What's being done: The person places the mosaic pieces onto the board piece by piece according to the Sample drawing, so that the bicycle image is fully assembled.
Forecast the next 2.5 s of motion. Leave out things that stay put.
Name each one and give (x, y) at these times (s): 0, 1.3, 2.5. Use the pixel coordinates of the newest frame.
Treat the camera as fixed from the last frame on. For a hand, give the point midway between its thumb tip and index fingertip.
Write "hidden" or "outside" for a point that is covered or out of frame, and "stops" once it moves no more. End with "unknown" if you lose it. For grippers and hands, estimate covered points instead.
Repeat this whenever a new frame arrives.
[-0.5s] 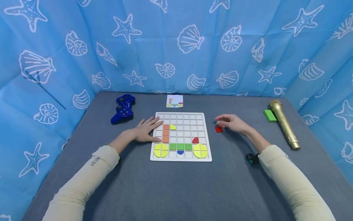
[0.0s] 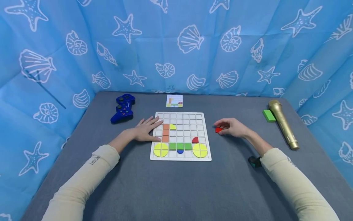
red square mosaic piece: (218, 130) (206, 136) hidden
right hand: (220, 129) (210, 134) unknown

